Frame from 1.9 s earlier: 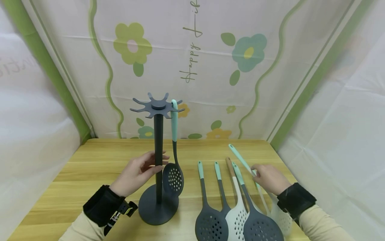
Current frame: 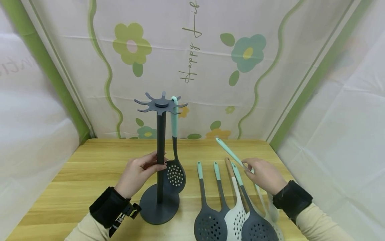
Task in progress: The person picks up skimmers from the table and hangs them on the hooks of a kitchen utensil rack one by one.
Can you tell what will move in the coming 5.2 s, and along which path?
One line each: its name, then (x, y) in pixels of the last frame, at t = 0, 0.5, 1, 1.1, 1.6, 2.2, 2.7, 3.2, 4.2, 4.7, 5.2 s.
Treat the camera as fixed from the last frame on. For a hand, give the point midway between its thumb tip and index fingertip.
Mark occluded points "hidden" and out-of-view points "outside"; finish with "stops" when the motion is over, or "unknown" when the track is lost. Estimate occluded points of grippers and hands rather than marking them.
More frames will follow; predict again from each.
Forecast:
white skimmer with mint handle: (256, 177) (254, 175) (250, 173) (249, 172) (242, 171) (235, 170) (229, 169) (223, 168) (214, 167) (212, 163) (210, 160)
right hand: (244, 169) (242, 167) (239, 166) (239, 166) (234, 166) (228, 166) (223, 167) (218, 168) (212, 165) (209, 162) (207, 159)

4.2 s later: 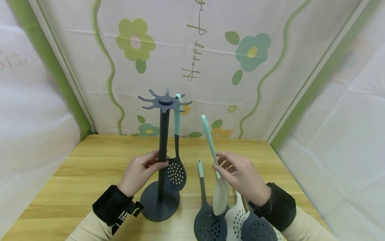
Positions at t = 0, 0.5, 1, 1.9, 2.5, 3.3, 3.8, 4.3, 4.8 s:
white skimmer with mint handle: (217, 166) (214, 162) (212, 159) (209, 154) (208, 153) (201, 154) (196, 154) (190, 152) (185, 151)
right hand: (214, 165) (211, 161) (210, 158) (206, 151) (205, 150) (198, 152) (193, 152) (189, 152) (188, 153)

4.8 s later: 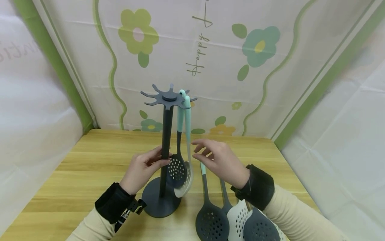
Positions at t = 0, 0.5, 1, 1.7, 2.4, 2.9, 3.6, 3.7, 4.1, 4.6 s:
right hand: (192, 152) (201, 154) (212, 158) (227, 165) (239, 171) (250, 178) (258, 183) (259, 184) (261, 187) (263, 190)

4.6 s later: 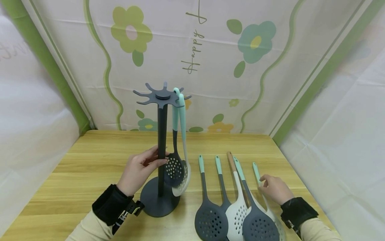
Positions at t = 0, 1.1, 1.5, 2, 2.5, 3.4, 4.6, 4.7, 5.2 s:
white skimmer with mint handle: (265, 200) (266, 200) (266, 198) (268, 193) (273, 183) (277, 173) (274, 172) (274, 171) (278, 172)
left hand: (165, 154) (165, 154) (166, 155) (165, 155) (166, 157) (167, 162) stops
right hand: (261, 186) (262, 194) (262, 188) (264, 183) (269, 176) (271, 165) stops

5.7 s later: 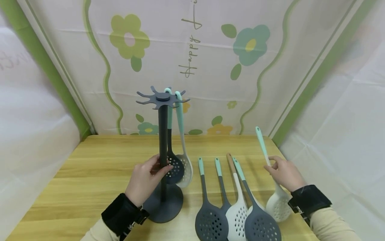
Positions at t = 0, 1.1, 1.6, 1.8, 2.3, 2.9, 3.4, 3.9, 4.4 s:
white skimmer with mint handle: (271, 171) (270, 170) (268, 169) (267, 169) (263, 167) (260, 166) (257, 165) (256, 163) (254, 160)
right hand: (268, 164) (265, 162) (263, 162) (262, 161) (258, 161) (255, 160) (253, 160) (252, 158) (251, 155)

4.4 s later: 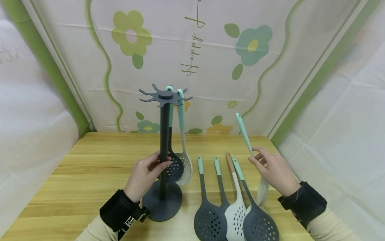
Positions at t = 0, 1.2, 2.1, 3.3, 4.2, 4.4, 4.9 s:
white skimmer with mint handle: (254, 160) (245, 158) (239, 157) (226, 155) (213, 152) (211, 151) (207, 148)
right hand: (252, 155) (242, 156) (237, 156) (223, 155) (210, 152) (209, 151) (204, 150)

